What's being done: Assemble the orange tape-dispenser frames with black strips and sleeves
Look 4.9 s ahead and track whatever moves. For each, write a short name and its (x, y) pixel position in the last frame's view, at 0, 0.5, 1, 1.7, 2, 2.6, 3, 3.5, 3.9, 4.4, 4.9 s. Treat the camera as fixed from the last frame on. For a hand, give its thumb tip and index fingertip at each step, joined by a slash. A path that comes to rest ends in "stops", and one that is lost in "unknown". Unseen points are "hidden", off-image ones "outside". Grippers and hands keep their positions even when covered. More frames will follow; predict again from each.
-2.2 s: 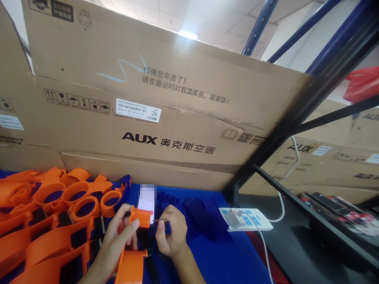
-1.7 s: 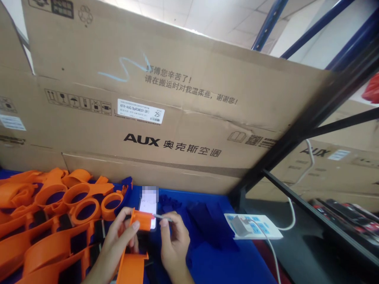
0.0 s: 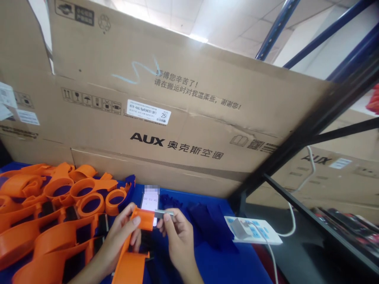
orange tape-dispenser frame: (131, 254) (134, 256) (134, 254) (133, 263) (128, 258) (127, 249) (126, 255) (142, 263) (145, 264) (135, 262) (135, 258)
thin metal blade strip: (163, 213) (159, 215) (154, 208) (147, 210) (145, 202) (142, 198) (143, 202) hidden hidden hidden hidden
black plastic sleeve: hidden hidden hidden hidden hidden hidden (167, 217) (153, 216) (149, 215) (140, 211) (141, 210)
left hand: (142, 212)/(141, 214) (144, 216)/(142, 220) (139, 211)/(136, 216) (144, 213)/(142, 220) (138, 206)/(135, 217) (136, 204)/(133, 217) (135, 207)/(134, 224) (150, 221)/(152, 212) (147, 219)/(148, 219) (141, 212)/(136, 221) (142, 210)/(137, 218)
right hand: (165, 212)/(161, 219) (160, 216)/(156, 223) (168, 216)/(163, 211) (158, 228)/(152, 211) (158, 225)/(152, 210) (153, 244)/(153, 240) (169, 222)/(168, 225) (161, 224)/(159, 212) (159, 226)/(157, 214) (177, 214)/(176, 206) (172, 218)/(171, 210)

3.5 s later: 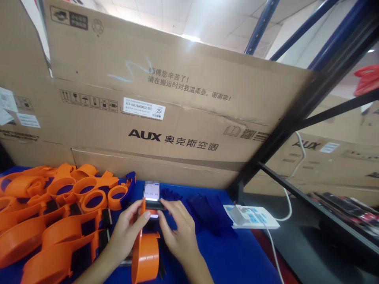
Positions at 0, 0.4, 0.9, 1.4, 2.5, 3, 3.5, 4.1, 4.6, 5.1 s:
orange tape-dispenser frame: (145, 248) (149, 249) (139, 248) (139, 246) (140, 251) (137, 253) (137, 253) (136, 256) (137, 258) (140, 259)
black plastic sleeve: (154, 205) (149, 205) (141, 202) (142, 202) (143, 203) (143, 205) (145, 206) (145, 210) (142, 217) (146, 222)
small blue plastic side cover: hidden hidden hidden hidden (154, 206) (154, 209) (154, 213) (154, 217) (153, 222) (153, 235)
left hand: (151, 210)/(152, 202) (148, 208)/(150, 209) (142, 203)/(138, 212) (143, 202)/(139, 210) (144, 205)/(141, 214) (144, 204)/(141, 219) (146, 205)/(143, 216) (146, 204)/(146, 220) (150, 224)/(155, 202) (148, 235)/(153, 198)
right hand: (162, 212)/(159, 201) (160, 214)/(157, 203) (178, 204)/(176, 198) (173, 210)/(172, 203) (156, 216)/(156, 219) (156, 215)/(157, 198) (157, 219)/(153, 204) (156, 223)/(153, 208) (157, 223)/(154, 209) (157, 234)/(150, 218)

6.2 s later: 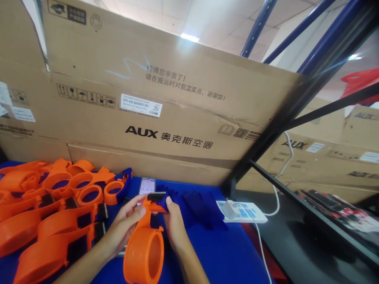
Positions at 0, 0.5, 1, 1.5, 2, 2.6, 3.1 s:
orange tape-dispenser frame: (144, 245) (119, 222) (115, 224) (118, 224) (128, 227) (140, 230) (148, 230)
black plastic sleeve: (155, 196) (132, 185) (132, 186) (135, 188) hidden hidden hidden
small blue plastic side cover: (163, 203) (156, 200) (149, 197) (142, 195) (139, 196) (136, 199) hidden
translucent blue plastic plate: hidden hidden hidden hidden (180, 193) (163, 224) (155, 213)
left hand: (146, 207)/(151, 195) (124, 188)/(126, 196) (123, 189)/(124, 195) (127, 190)/(128, 197) unknown
right hand: (167, 196)/(153, 203) (142, 226)/(141, 222) (173, 200)/(173, 199) (178, 204)/(178, 207) (187, 189)/(184, 193) (163, 204)/(156, 197) (155, 203)/(158, 197)

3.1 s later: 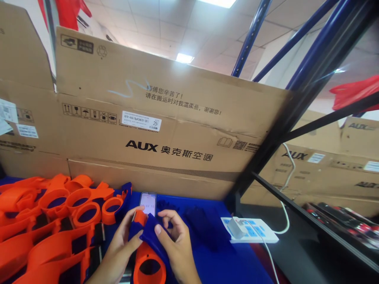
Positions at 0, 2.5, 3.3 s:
orange tape-dispenser frame: (147, 256) (134, 228) (149, 253)
translucent blue plastic plate: (155, 235) (147, 233) hidden
left hand: (144, 228)/(140, 208) (135, 225)/(133, 203) (145, 227)/(147, 212)
right hand: (155, 224)/(158, 216) (145, 248)/(148, 226) (158, 222)/(157, 240)

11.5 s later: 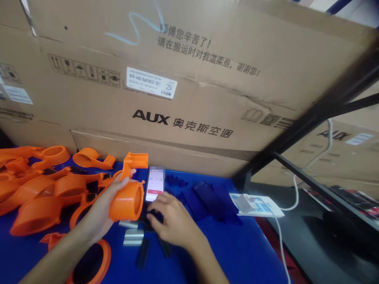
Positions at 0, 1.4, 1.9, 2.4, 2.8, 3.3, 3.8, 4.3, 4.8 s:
orange tape-dispenser frame: (127, 194) (123, 207) (116, 204) (116, 203) (118, 202) (119, 203) (124, 208) (129, 229) (129, 233)
thin metal blade strip: hidden (158, 191) (139, 208) (131, 226) (131, 224) (129, 229) (159, 193) (168, 185) (169, 186)
left hand: (128, 178)/(133, 174) (130, 173)/(134, 182) (127, 169)/(128, 184) (127, 170)/(127, 183) (129, 172)/(129, 183) (129, 171)/(129, 184) (134, 174)/(134, 188) (145, 189)/(147, 200) (144, 189)/(146, 209)
right hand: (152, 215)/(150, 215) (167, 192)/(168, 198) (145, 214)/(148, 219) (141, 223)/(140, 223) (139, 223)/(139, 222) (141, 223)/(136, 225) (166, 193)/(164, 195) (174, 188)/(173, 189) (173, 188)/(173, 190)

